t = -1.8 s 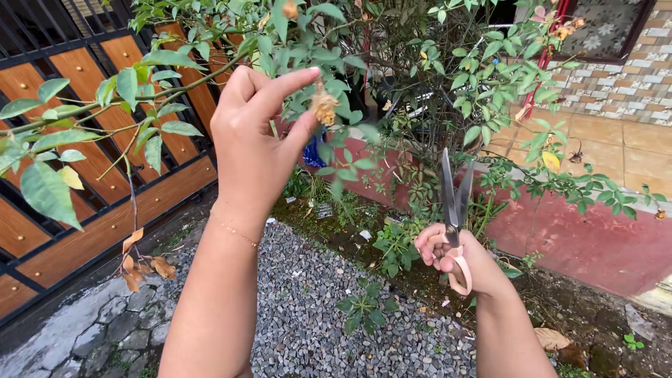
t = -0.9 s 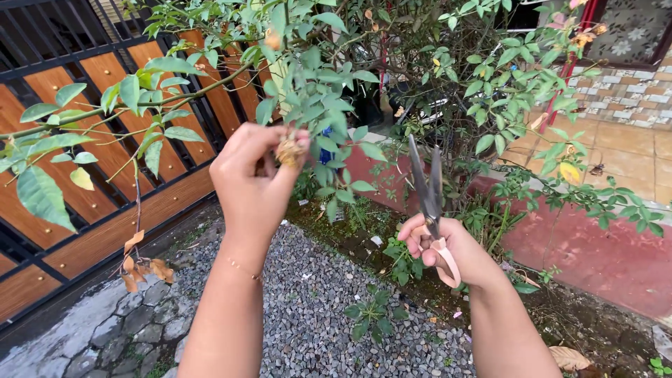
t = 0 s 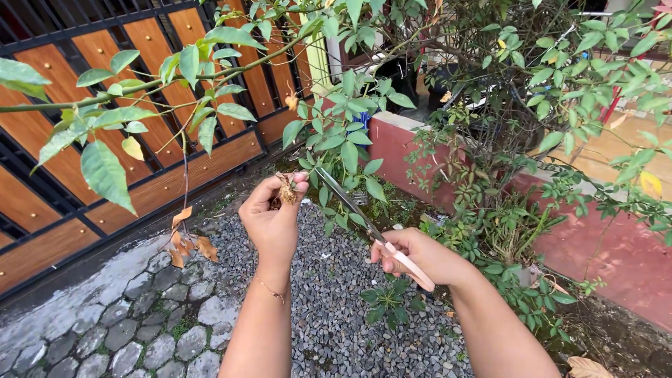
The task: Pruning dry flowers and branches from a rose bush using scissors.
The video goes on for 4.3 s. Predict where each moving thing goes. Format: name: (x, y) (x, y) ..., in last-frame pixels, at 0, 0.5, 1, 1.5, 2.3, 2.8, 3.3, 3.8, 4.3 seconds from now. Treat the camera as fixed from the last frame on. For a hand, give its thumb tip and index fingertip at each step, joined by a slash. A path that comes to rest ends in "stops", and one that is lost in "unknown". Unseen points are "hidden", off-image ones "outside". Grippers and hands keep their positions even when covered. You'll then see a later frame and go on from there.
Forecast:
pink-handled scissors: (378, 235) (380, 232) (376, 235) (376, 241) (351, 236) (256, 218) (250, 201) (260, 217) (264, 257)
dried tan rose head: (287, 191) (294, 196) (297, 198) (264, 203) outside outside outside outside (48, 255)
left hand: (304, 183)/(297, 181) (312, 187)/(305, 184) (315, 189)/(309, 188) (277, 192)/(276, 191) outside outside outside (62, 132)/(51, 124) (102, 233)/(84, 232)
right hand: (380, 267)/(376, 262) (378, 257)/(374, 259) (370, 264)/(374, 267) (377, 262)/(372, 267) (349, 250)/(339, 255) (268, 277)/(248, 256) (256, 269)/(244, 244) (266, 280)/(253, 252) (273, 302)/(263, 292)

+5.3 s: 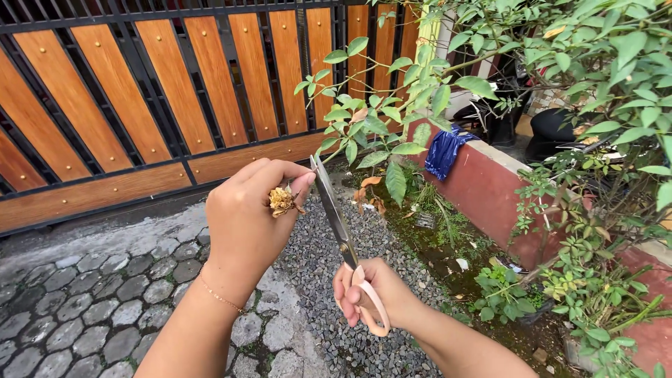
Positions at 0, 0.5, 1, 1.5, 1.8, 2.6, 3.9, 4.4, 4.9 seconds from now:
pink-handled scissors: (348, 252) (350, 256) (379, 302) (472, 234) (466, 208) (414, 177) (397, 178) (438, 175) (436, 153)
dried tan rose head: (280, 201) (268, 201) (236, 205) (316, 144) (335, 114) hidden (305, 161) (316, 137) (327, 112)
dark brown withered rose head: hidden hidden (281, 204) (342, 170) hidden hidden hidden hidden hidden
twig with dry brown leaves: (369, 192) (369, 192) (369, 192) (369, 192) (394, 176) (366, 221) (362, 210) (383, 157) (394, 150)
left hand: (313, 177)/(300, 178) (310, 183)/(297, 179) (257, 185)/(263, 200) (333, 142)/(346, 145) (352, 110)/(366, 129) (354, 179)/(352, 173) (326, 148)/(331, 157) (362, 85)/(347, 79) (372, 91)/(361, 76)
right hand: (344, 297)/(343, 295) (347, 300)/(352, 300) (383, 333)/(378, 309) (476, 248)/(467, 253) (470, 231)/(461, 223) (418, 182)/(411, 188) (404, 201)/(398, 192) (434, 185)/(430, 184) (434, 173)/(430, 163)

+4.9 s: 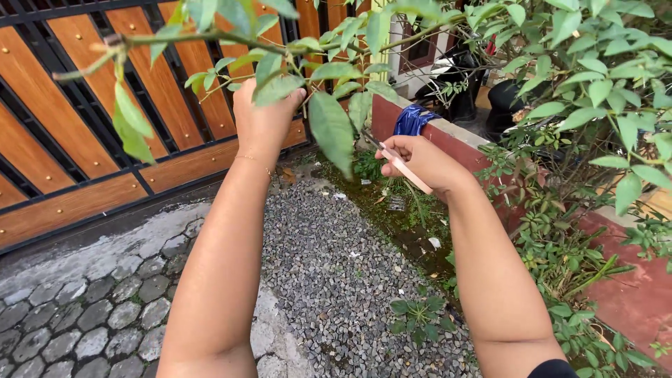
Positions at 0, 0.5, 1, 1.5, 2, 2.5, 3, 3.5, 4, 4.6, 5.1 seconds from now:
pink-handled scissors: (382, 148) (397, 156) (380, 173) (427, 251) (463, 332) (543, 375) outside outside outside outside (662, 280)
dried tan rose head: (257, 117) (266, 87) (235, 111) (335, 225) (347, 298) hidden hidden hidden hidden hidden hidden
twig with dry brown leaves: (286, 174) (268, 184) (275, 188) (350, 307) (372, 345) hidden hidden hidden hidden hidden hidden
left hand: (302, 90)/(288, 75) (281, 93)/(277, 88) (252, 97)/(264, 99) (356, 223)/(361, 235) (356, 288)/(358, 296) (384, 293)/(367, 283) (599, 274)/(609, 271) outside outside outside (624, 247)/(622, 244)
right hand: (381, 169)/(378, 159) (392, 170)/(390, 169) (384, 192)/(378, 186) (424, 272)/(419, 266) (454, 356)/(456, 344) outside/(523, 364) outside outside outside outside outside/(668, 308)

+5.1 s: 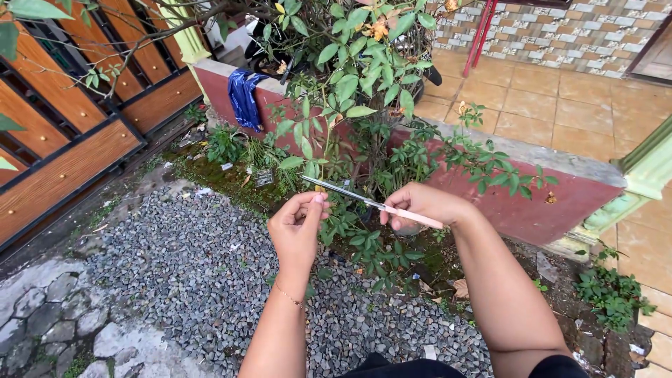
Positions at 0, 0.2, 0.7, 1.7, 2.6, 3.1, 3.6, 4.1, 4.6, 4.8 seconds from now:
pink-handled scissors: (376, 205) (370, 207) (359, 209) (525, 190) (480, 73) (441, 65) (437, 69) (447, 65) (479, 91) (448, 117)
left hand: (319, 198)/(322, 194) (318, 200)/(322, 196) (314, 202)/(319, 198) (370, 40)/(385, 43) (388, 42)/(391, 47) (375, 52)/(379, 25) (397, 34)/(396, 27) (399, 36)/(395, 39) (380, 41)/(380, 40) (364, 51)/(363, 48)
right hand: (391, 231)/(386, 226) (380, 224)/(375, 229) (367, 233)/(368, 236) (526, 205)/(527, 182) (506, 90)/(526, 55) (466, 83)/(484, 53) (471, 91)/(491, 59) (484, 86)/(508, 56) (495, 119)/(492, 102) (468, 143)/(461, 149)

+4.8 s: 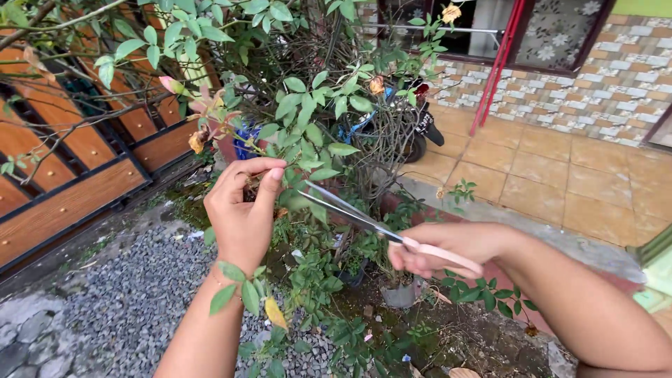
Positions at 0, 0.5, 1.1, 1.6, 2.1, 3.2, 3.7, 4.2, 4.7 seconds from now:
pink-handled scissors: (388, 234) (326, 229) (316, 233) (306, 213) (320, 204) (382, 222) (365, 217) (373, 204) (468, 171)
wilted orange rose head: (197, 141) (197, 141) (197, 141) (197, 141) (197, 141) (292, 124) (296, 137) (265, 170) (350, 111)
left hand: (276, 168)/(277, 164) (257, 184)/(256, 187) (273, 191)/(273, 191) (287, 195)/(288, 193) (243, 189)/(243, 192) (293, 144)/(283, 141) (311, 143)/(300, 141) (289, 168)/(284, 172) (350, 127)/(345, 126)
right hand: (407, 271)/(403, 273) (341, 259)/(330, 268) (327, 266)/(311, 269) (319, 239)/(282, 240) (324, 237)/(299, 243) (400, 256)/(370, 262) (387, 247)/(354, 260) (381, 241)/(354, 252) (468, 202)/(433, 201)

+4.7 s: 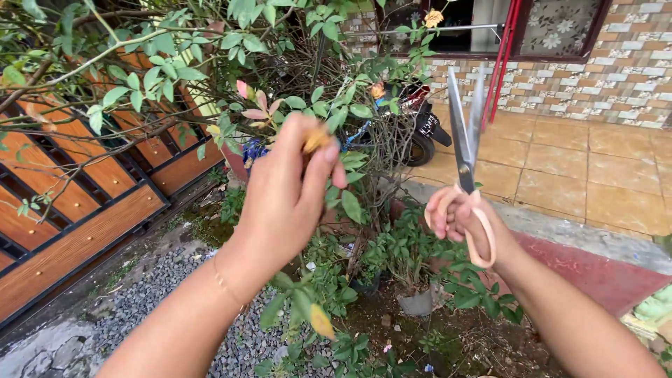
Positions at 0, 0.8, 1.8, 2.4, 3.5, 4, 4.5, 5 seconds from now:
pink-handled scissors: (466, 176) (419, 155) (404, 102) (393, 101) (465, 103) (536, 156) (565, 222) (450, 306)
wilted orange rose head: (316, 140) hidden hidden hidden (436, 124) (170, 338) outside (257, 336)
withered peach rose head: (378, 90) (378, 90) (382, 60) (383, 62) (416, 118) (187, 312) (253, 367) (279, 333)
left hand: (332, 146)/(328, 145) (348, 68)/(351, 72) (350, 67)/(356, 68) (351, 65)/(357, 66) (403, 128)/(393, 127) (192, 321)/(206, 333) (252, 371)/(262, 374) (269, 332)/(270, 321)
right hand: (468, 209)/(434, 209) (413, 174)/(425, 163) (414, 124)/(439, 94) (402, 122)/(429, 101) (464, 127)/(486, 115) (530, 182)/(547, 161) (557, 251)/(562, 226) (460, 325)/(460, 282)

